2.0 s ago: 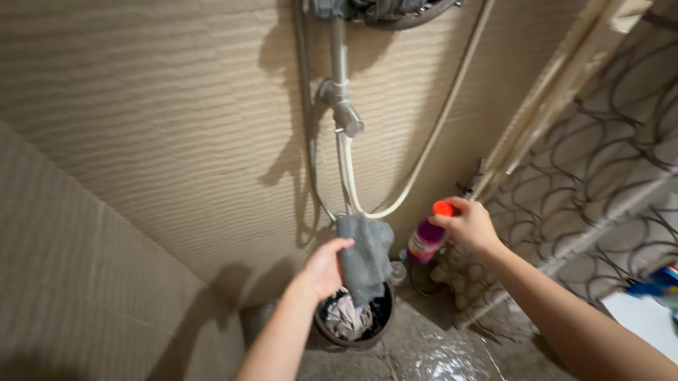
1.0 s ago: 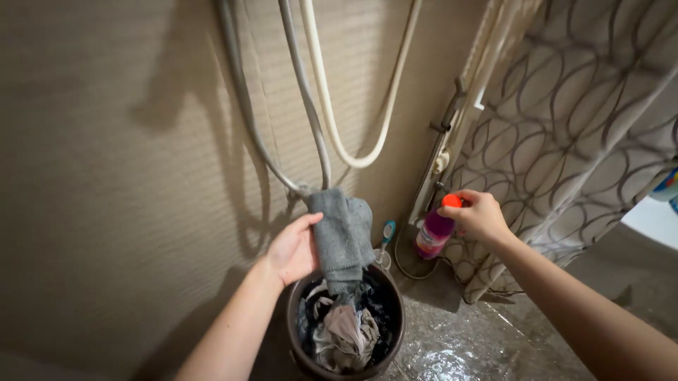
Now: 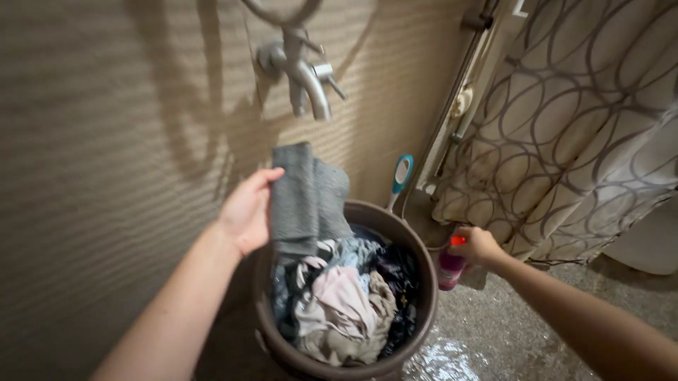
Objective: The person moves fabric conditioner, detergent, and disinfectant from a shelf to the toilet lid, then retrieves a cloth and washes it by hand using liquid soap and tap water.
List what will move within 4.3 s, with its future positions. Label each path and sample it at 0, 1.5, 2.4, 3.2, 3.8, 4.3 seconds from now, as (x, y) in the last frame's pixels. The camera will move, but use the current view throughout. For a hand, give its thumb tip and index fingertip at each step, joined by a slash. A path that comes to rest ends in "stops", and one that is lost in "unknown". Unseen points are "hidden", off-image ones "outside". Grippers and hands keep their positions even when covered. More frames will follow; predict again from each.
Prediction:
gray cloth: (306, 201) (254, 243) (288, 236) (294, 232) (304, 222) (285, 232)
purple bottle: (452, 265) (469, 318) stops
orange bottle cap: (459, 240) hidden (486, 307) stops
brown bucket of laundry: (345, 293) (348, 280) (410, 247) (420, 255) stops
upper metal tap lever: (307, 43) (307, 43) (307, 43) (275, 60) (244, 60) (235, 34)
left hand: (279, 172)/(312, 180) (245, 215)/(259, 217) (274, 210)/(291, 212) (287, 193)/(291, 194) (290, 186)/(298, 180) (290, 216)/(290, 202)
right hand: (453, 252)/(456, 238) (408, 238)/(411, 234) (469, 219)/(473, 216) (283, 74)/(293, 72) (249, 52)/(244, 55) (294, 209)/(278, 218)

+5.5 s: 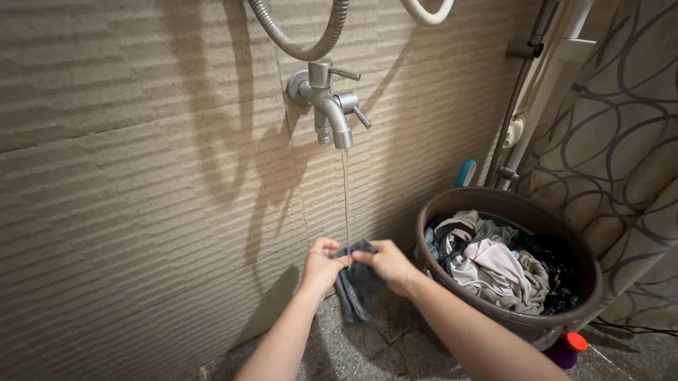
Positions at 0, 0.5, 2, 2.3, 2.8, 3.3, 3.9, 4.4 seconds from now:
gray cloth: (358, 282) (379, 275) (360, 295) (354, 272) (353, 275) (352, 277) (370, 297) (350, 314)
left hand: (346, 257)/(339, 247) (341, 248)/(361, 253) (363, 265)/(364, 279) (359, 253)/(357, 251) (350, 240)/(356, 244) (356, 245)/(358, 244) (372, 265)/(371, 262) (354, 264)/(351, 265)
right hand: (351, 253)/(347, 253) (339, 249)/(345, 255) (362, 251)/(368, 251) (375, 111)/(370, 99) (347, 103)/(354, 93) (345, 82)/(354, 89) (386, 309)/(382, 291) (394, 302)/(392, 287)

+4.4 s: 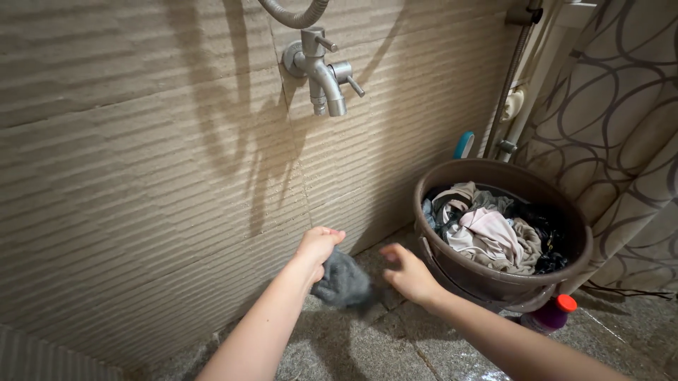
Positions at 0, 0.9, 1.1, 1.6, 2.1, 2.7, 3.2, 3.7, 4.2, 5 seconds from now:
gray cloth: (341, 282) (307, 310) (318, 292) (350, 344) (340, 351) stops
purple bottle: (548, 316) (548, 316) (548, 316) (548, 316) (548, 316) (548, 316) (548, 316) (500, 332) outside outside
orange bottle cap: (567, 303) (567, 303) (567, 303) (567, 303) (567, 303) (567, 303) (567, 303) (533, 315) outside outside
left hand: (343, 234)/(340, 235) (271, 269)/(279, 261) (276, 260)/(283, 247) (296, 347)/(304, 335) (295, 374)/(305, 351) (299, 377)/(302, 354) (343, 332)/(349, 309) (355, 334)/(360, 313) outside/(422, 371) (351, 338)/(350, 329)
right hand: (381, 268)/(380, 254) (380, 256)/(373, 243) (392, 260)/(382, 251) outside outside outside (569, 324)/(624, 323) (521, 317)/(533, 308) outside/(416, 368) outside/(370, 368)

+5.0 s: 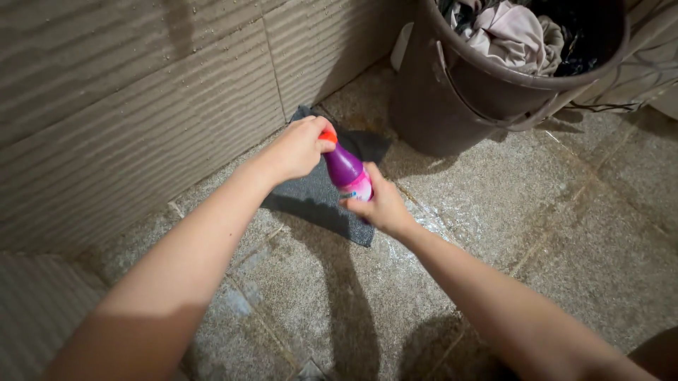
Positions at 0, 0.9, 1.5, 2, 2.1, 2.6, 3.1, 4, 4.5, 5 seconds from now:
purple bottle: (349, 176) (354, 215) (320, 210) (331, 208) (318, 213) (295, 157) (340, 136) (375, 54) outside outside
orange bottle cap: (328, 138) (330, 177) (267, 153) (264, 154) (266, 154) (271, 93) (343, 31) outside outside outside
left hand: (334, 144)/(331, 136) (342, 168)/(327, 178) (289, 162)/(285, 155) (288, 163)/(287, 162) (288, 161)/(287, 161) (310, 122)/(311, 115) (379, 98)/(379, 106) (408, 33)/(400, 49) (417, 7)/(438, 29) (416, 3)/(429, 15)
right hand: (342, 204)/(354, 176) (359, 249)/(375, 229) (327, 202)/(331, 209) (334, 208)/(339, 211) (329, 205)/(337, 207) (312, 190)/(330, 169) (352, 172)/(348, 152) (352, 124)/(377, 115) (387, 117)/(367, 116) (366, 113)/(369, 98)

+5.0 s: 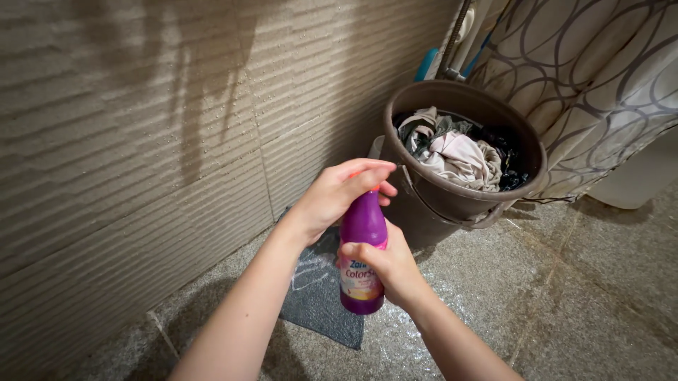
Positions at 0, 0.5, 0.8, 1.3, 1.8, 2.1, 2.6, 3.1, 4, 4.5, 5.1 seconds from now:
gray cloth: (315, 284) (315, 284) (315, 284) (315, 278) (302, 208) (296, 149) (295, 152) (286, 45) (362, 129) (360, 119) (318, 149)
purple bottle: (362, 256) (363, 266) (454, 282) (458, 292) stops
orange bottle cap: (371, 185) (390, 231) (474, 271) (489, 271) (489, 271) (489, 271) (489, 271) (489, 271) (489, 271) (489, 271) hidden
left hand: (378, 175)/(389, 174) (360, 216)/(364, 207) (276, 270)/(267, 266) (289, 287)/(273, 277) (290, 183)/(301, 188) (293, 155)/(316, 162) (316, 132)/(322, 135) (323, 74)/(327, 64) (353, 62)/(370, 82) (281, 104)/(295, 102) (318, 129)/(328, 136)
right hand: (349, 249)/(350, 232) (365, 263)/(378, 244) (443, 282)/(471, 278) (373, 294)/(380, 286) (333, 233)/(330, 234) (319, 143)/(316, 152) (326, 133)/(325, 142) (314, 123)/(309, 128) (355, 47)/(358, 73) (405, 96)/(352, 102) (327, 120)/(338, 109)

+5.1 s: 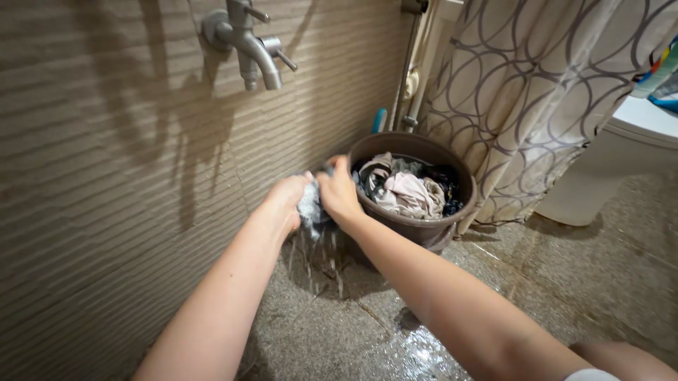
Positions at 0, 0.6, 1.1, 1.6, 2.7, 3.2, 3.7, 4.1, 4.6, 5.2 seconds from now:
gray cloth: (314, 204) (284, 234) (293, 228) (290, 188) (290, 189) (282, 209) (293, 201) (299, 201) (297, 190) (301, 188)
left hand: (313, 176)/(322, 181) (269, 169)/(285, 179) (290, 176)/(301, 181) (270, 147)/(292, 152) (275, 169)/(299, 162) (283, 160)/(293, 164) (273, 172)/(290, 174) (288, 161)/(308, 168) (280, 173)/(275, 158) (292, 181)/(308, 185)
right hand: (320, 172)/(327, 162) (313, 156)/(306, 167) (271, 142)/(284, 158) (276, 130)/(278, 144) (277, 122)/(282, 132) (262, 148)/(277, 160) (291, 144)/(294, 147) (290, 162)/(295, 165) (314, 200)/(310, 204) (285, 178)/(296, 178)

